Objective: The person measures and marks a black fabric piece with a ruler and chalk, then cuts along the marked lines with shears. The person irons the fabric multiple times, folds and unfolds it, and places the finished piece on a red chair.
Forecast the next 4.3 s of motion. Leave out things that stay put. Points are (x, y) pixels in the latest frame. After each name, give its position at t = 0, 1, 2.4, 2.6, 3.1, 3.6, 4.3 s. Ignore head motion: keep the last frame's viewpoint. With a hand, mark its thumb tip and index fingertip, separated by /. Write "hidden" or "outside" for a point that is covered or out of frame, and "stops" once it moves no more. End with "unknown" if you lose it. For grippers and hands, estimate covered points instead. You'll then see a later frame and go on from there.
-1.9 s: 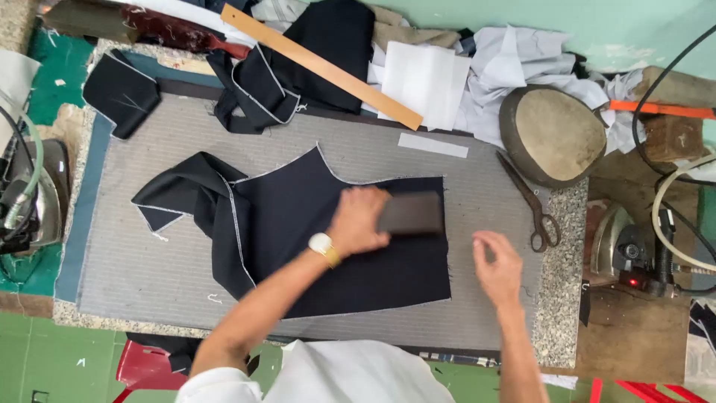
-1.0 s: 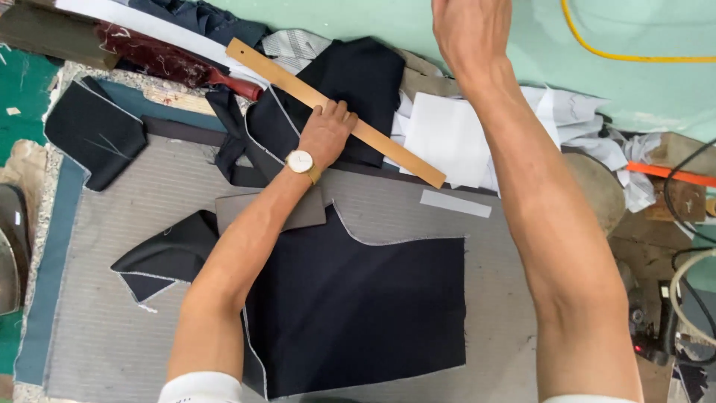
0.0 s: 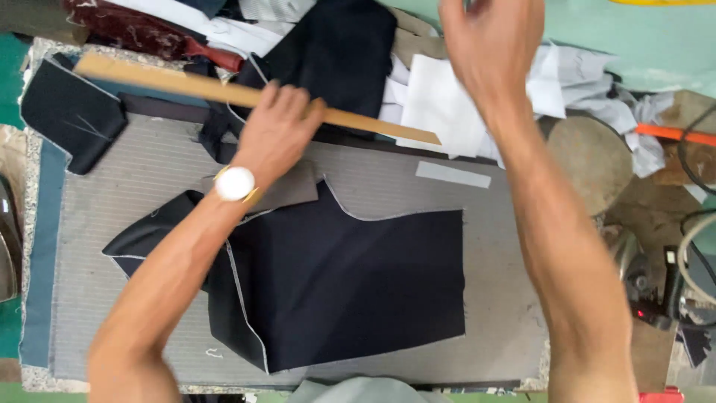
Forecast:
wooden ruler: (260, 98) outside (391, 311) (389, 311) (385, 308) (381, 306) (378, 303)
blue tailor's chalk: hidden (436, 393) (464, 338) (464, 338) (458, 316) (447, 296) (442, 294)
left hand: (312, 114)/(319, 105) outside/(379, 392) (397, 298)/(405, 284) (396, 296)/(406, 283) (397, 297)/(399, 286) (394, 294)/(403, 280) (391, 293)/(404, 278)
right hand: outside outside/(431, 393) (465, 345)/(460, 337) (465, 343)/(462, 335) (458, 325)/(464, 310) (445, 303)/(446, 293) (441, 300)/(442, 291)

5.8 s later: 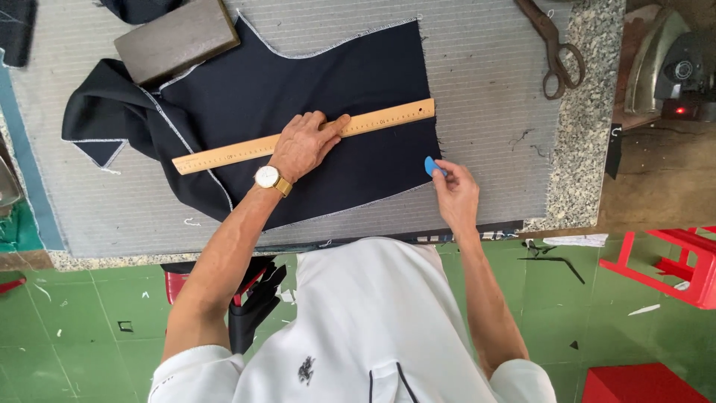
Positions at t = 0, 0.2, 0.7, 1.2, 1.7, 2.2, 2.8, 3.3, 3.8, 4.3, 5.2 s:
wooden ruler: (304, 137) (304, 138) (307, 139) (308, 140) (369, 118) (366, 113) (381, 111) (381, 110) (380, 105) (378, 106) (349, 107)
blue tailor's chalk: (432, 167) (425, 175) (426, 179) (438, 178) (434, 184) (408, 188) (438, 174) (449, 161) (431, 96) (386, 77) (497, 164)
left hand: (340, 138)/(346, 121) (340, 140)/(346, 122) (340, 141)/(348, 122) (338, 139)/(346, 123) (366, 98)/(361, 93) (373, 125)/(359, 104) (384, 126)/(364, 93) (387, 126)/(367, 91) (387, 127)/(367, 90) (386, 128)/(364, 92) (352, 121)/(335, 89)
right hand: (437, 172)/(438, 162) (431, 183)/(430, 173) (433, 184)/(432, 174) (446, 185)/(443, 175) (441, 186)/(430, 182) (414, 188)/(407, 184) (443, 175)/(437, 173) (457, 163)/(452, 158) (436, 108)/(437, 88) (390, 84)/(387, 66) (502, 168)/(498, 161)

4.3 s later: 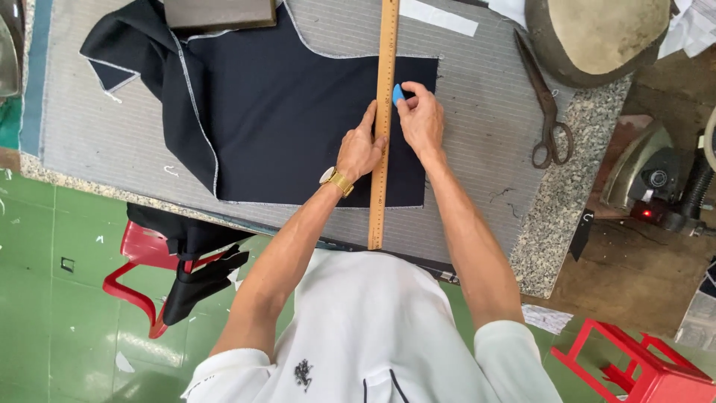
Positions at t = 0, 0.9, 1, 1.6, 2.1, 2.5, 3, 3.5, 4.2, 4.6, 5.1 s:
wooden ruler: (383, 118) (355, 107) (338, 101) (359, 222) (370, 226) stops
blue tailor's chalk: (398, 95) (475, 206) (481, 207) (414, 118) (400, 127) (401, 125) (402, 124) (402, 123) (407, 100) (404, 106) (398, 106)
left hand: (384, 139)/(374, 101) (354, 121)/(348, 87) (337, 120)/(333, 85) (362, 243)/(352, 227) (376, 245)/(363, 229) (378, 245)/(364, 229) (378, 243)/(365, 228) stops
right hand: (400, 102)/(402, 86) (478, 211)/(476, 204) (483, 211)/(480, 206) (409, 122)/(409, 118) (398, 128)/(398, 126) (399, 128)/(399, 127) (400, 127)/(400, 126) (400, 126)/(400, 124) (408, 102)/(407, 98) (408, 106)/(401, 99) (401, 107)/(393, 104)

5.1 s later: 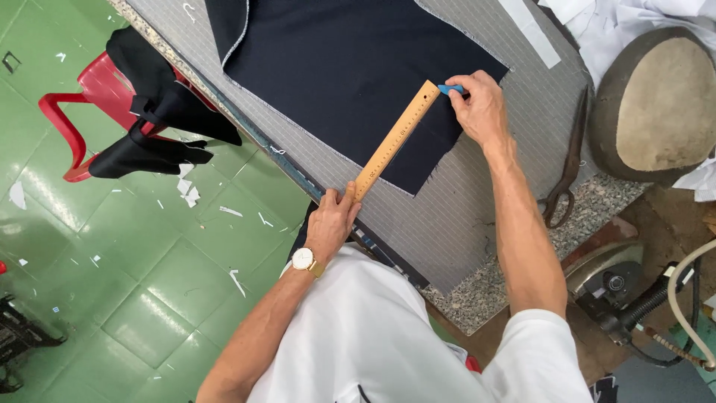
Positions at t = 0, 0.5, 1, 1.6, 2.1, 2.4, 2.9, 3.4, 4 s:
wooden ruler: (359, 188) (364, 185) (365, 183) (365, 183) (365, 183) (343, 123) (354, 141) (353, 132) (351, 131)
blue tailor's chalk: (450, 88) (451, 115) (408, 152) (409, 151) (414, 148) (449, 134) (448, 147) (433, 148) (410, 145)
left hand: (359, 206)/(352, 182) (360, 205)/(354, 183) (359, 205)/(354, 184) (359, 205)/(354, 183) (360, 205)/(354, 184) (335, 167)/(334, 163) (373, 148)/(371, 152) (378, 142)/(374, 150) (377, 141)/(374, 149)
right hand: (452, 91)/(447, 83) (454, 120)/(455, 105) (411, 156)/(406, 147) (411, 155)/(407, 147) (414, 151)/(411, 144) (450, 138)/(449, 130) (448, 152)/(448, 143) (435, 153)/(434, 144) (412, 149)/(408, 142)

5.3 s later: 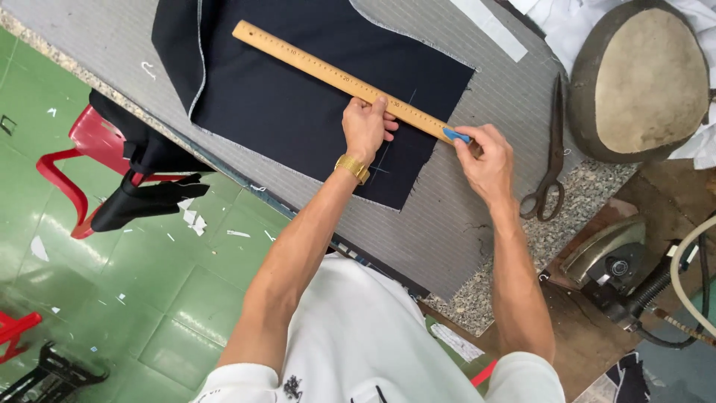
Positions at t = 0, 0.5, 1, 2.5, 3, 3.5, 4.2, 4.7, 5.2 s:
wooden ruler: (351, 85) (349, 75) (348, 75) outside stops
blue tailor's chalk: (455, 135) (428, 99) (416, 101) (660, 98) stops
long black fabric piece with white-stitched edges: (285, 81) (285, 81) (285, 81) (278, 67) (379, 108) (420, 256) (369, 126) (370, 5) outside
left hand: (382, 98)/(383, 106) (383, 97)/(383, 103) (383, 97)/(382, 105) (360, 60)/(337, 69) (446, 234)/(478, 211) outside outside outside outside
right hand: (456, 140)/(456, 130) (430, 105)/(426, 96) (419, 108)/(415, 103) (412, 103)/(420, 95) (450, 172)/(461, 136) (529, 196)/(544, 179) (490, 220)/(504, 198) (550, 199)/(571, 169) (519, 202)/(529, 174)

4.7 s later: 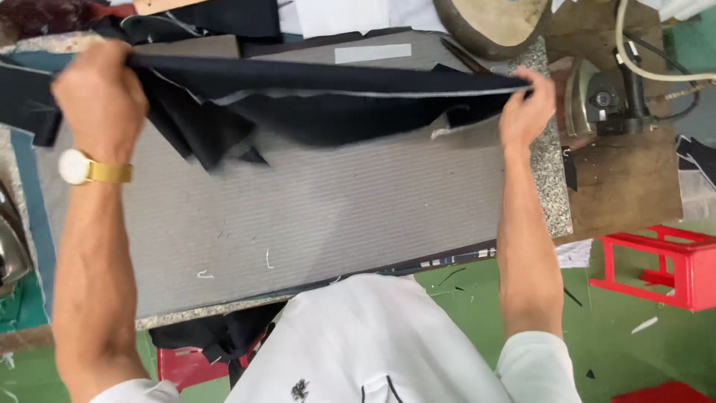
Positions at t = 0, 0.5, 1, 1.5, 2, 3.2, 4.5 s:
long black fabric piece with white-stitched edges: (313, 103) (298, 104) (287, 178) stops
large metal shears: (470, 62) (470, 62) (470, 62) (470, 62) (489, 81) (526, 139) (497, 260)
left hand: (117, 75)/(125, 55) (50, 190)/(64, 164) (143, 260)/(149, 241) (323, 193)/(314, 171) (342, 191)/(334, 172) stops
right hand: (523, 97)/(517, 71) (512, 116)/(501, 96) (449, 210)/(443, 200) (424, 136)/(432, 110) (502, 107)/(499, 95) (538, 164)/(538, 153) (492, 288)/(485, 281)

